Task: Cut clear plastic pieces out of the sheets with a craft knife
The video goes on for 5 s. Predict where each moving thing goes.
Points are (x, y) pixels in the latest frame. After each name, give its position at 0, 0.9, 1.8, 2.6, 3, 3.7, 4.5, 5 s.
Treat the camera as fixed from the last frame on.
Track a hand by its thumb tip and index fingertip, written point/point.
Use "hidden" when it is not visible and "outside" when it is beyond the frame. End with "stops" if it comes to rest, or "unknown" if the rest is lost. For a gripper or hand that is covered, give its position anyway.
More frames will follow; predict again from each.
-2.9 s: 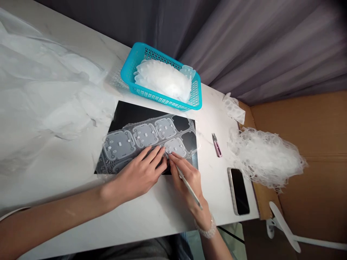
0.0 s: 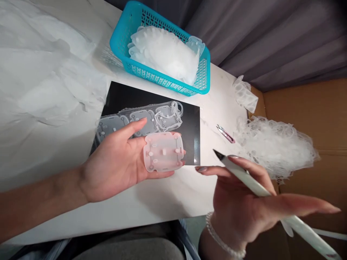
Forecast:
white craft knife: hidden (238, 184) (233, 135) (200, 143) (230, 154) (177, 138) (171, 141) (240, 140)
clear molded plastic sheet: (140, 124) (140, 124) (140, 124) (141, 138) (148, 136) (142, 138) (145, 137) (142, 141)
clear plastic piece: (163, 152) (173, 157) (189, 106) hidden hidden hidden hidden hidden
clear plastic piece: (167, 118) (167, 118) (167, 118) (167, 118) (167, 118) (167, 118) (168, 108) (223, 123)
left hand: (161, 146)/(182, 135) (159, 142)/(181, 140) (152, 130)/(165, 135) (143, 137)/(159, 127) (158, 139)/(167, 124) (154, 142)/(161, 126) (154, 142)/(160, 121) (152, 139)/(162, 120)

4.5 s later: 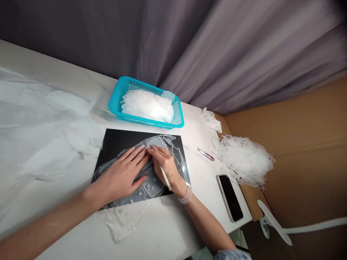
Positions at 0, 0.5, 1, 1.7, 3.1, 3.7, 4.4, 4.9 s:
white craft knife: (163, 172) (217, 159) (218, 161) (221, 181) (214, 181) (197, 113) (188, 186) (210, 192)
clear molded plastic sheet: (140, 173) (138, 178) hidden hidden hidden (134, 184) (141, 177) (152, 180)
clear plastic piece: (156, 144) (201, 146) (193, 157) (176, 155) (165, 168) (171, 97) hidden hidden
right hand: (155, 153)/(146, 148) (214, 145)/(218, 144) (207, 152)/(212, 145) (197, 161)/(193, 153) (178, 159)/(196, 167) (187, 96)/(193, 105) (181, 166)/(187, 174) (204, 168)/(196, 160)

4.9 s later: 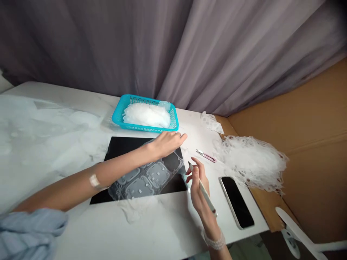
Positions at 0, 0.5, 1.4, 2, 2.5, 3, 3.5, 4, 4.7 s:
white craft knife: (203, 190) (175, 211) (167, 220) (184, 173) (208, 170) (196, 194) (178, 191) (186, 181) (184, 187)
clear molded plastic sheet: (146, 179) (144, 169) (144, 169) (142, 167) (140, 171) (141, 163) stops
clear plastic piece: (158, 174) (158, 174) (154, 172) (167, 175) (180, 159) (142, 179) (143, 177) (139, 175) (135, 177)
left hand: (174, 146)/(179, 145) (147, 206)/(152, 192) (148, 208)/(151, 190) (150, 210)/(153, 189) (150, 199)/(153, 185) (147, 171)/(156, 171) (155, 175)/(154, 184) (148, 173)/(155, 170) (142, 169)/(151, 161)
right hand: (194, 167)/(190, 161) (157, 193)/(151, 190) (156, 197)/(147, 188) (170, 165)/(165, 166) (194, 159)/(195, 157) (176, 172)/(170, 176) (160, 177)/(169, 180) (173, 165)/(181, 173) (152, 173)/(171, 176)

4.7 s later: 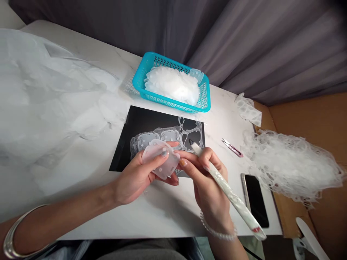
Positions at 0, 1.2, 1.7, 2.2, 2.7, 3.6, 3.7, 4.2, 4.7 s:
white craft knife: (228, 190) (229, 179) (224, 180) (223, 184) (216, 190) (218, 115) (204, 142) (223, 157) (179, 161)
clear molded plastic sheet: (165, 139) (165, 139) (165, 139) (165, 139) (165, 139) (165, 151) (165, 151) (167, 152) (161, 146)
clear plastic piece: (161, 160) (167, 148) (170, 154) (171, 154) (163, 146) hidden hidden hidden hidden
left hand: (169, 151)/(179, 144) (148, 130)/(177, 140) (152, 134)/(182, 147) (154, 136)/(182, 147) (148, 129)/(172, 137) (160, 162)/(171, 146) (160, 162)/(169, 145) (161, 161)/(164, 141) (157, 162)/(158, 143)
right hand: (182, 159)/(205, 168) (205, 146)/(215, 162) (189, 152)/(206, 163) (186, 154)/(206, 166) (188, 156)/(203, 173) (205, 94)/(213, 105) (192, 125)/(198, 131) (216, 133)/(204, 126) (164, 146)/(159, 143)

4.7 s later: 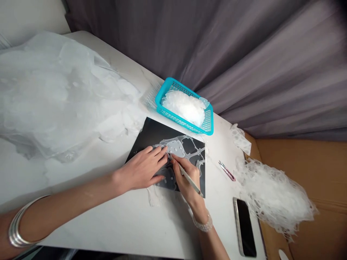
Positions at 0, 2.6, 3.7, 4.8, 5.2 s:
white craft knife: (187, 176) (309, 224) (231, 182) (220, 158) (210, 199)
clear molded plastic sheet: (171, 159) (173, 164) (185, 180) (186, 161) (182, 155)
clear plastic piece: (176, 149) (253, 167) (189, 153) hidden hidden
left hand: (164, 174)/(166, 156) (206, 152)/(208, 144) (184, 134)/(202, 144) (177, 155)/(185, 142) (162, 185)/(170, 170)
right hand: (174, 160)/(170, 156) (281, 184)/(288, 184) (204, 158)/(215, 168) (223, 148)/(220, 149) (199, 175)/(194, 161)

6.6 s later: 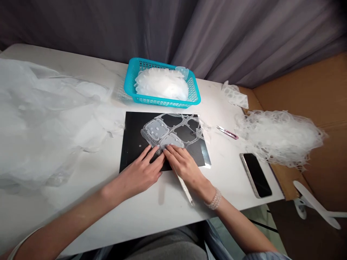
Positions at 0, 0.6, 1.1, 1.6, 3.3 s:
white craft knife: (183, 186) (310, 162) (223, 150) (219, 168) hidden
clear molded plastic sheet: (170, 133) (175, 144) (161, 135) (161, 135) (172, 141)
clear plastic piece: (172, 142) (273, 138) (182, 147) (164, 143) hidden
left hand: (161, 170)/(166, 158) (160, 169)/(168, 158) (169, 145)/(180, 148) (143, 135)/(167, 137) (152, 144)/(161, 136)
right hand: (169, 160)/(162, 151) (280, 129)/(292, 129) (203, 138)/(203, 130) (198, 141)/(174, 136) unknown

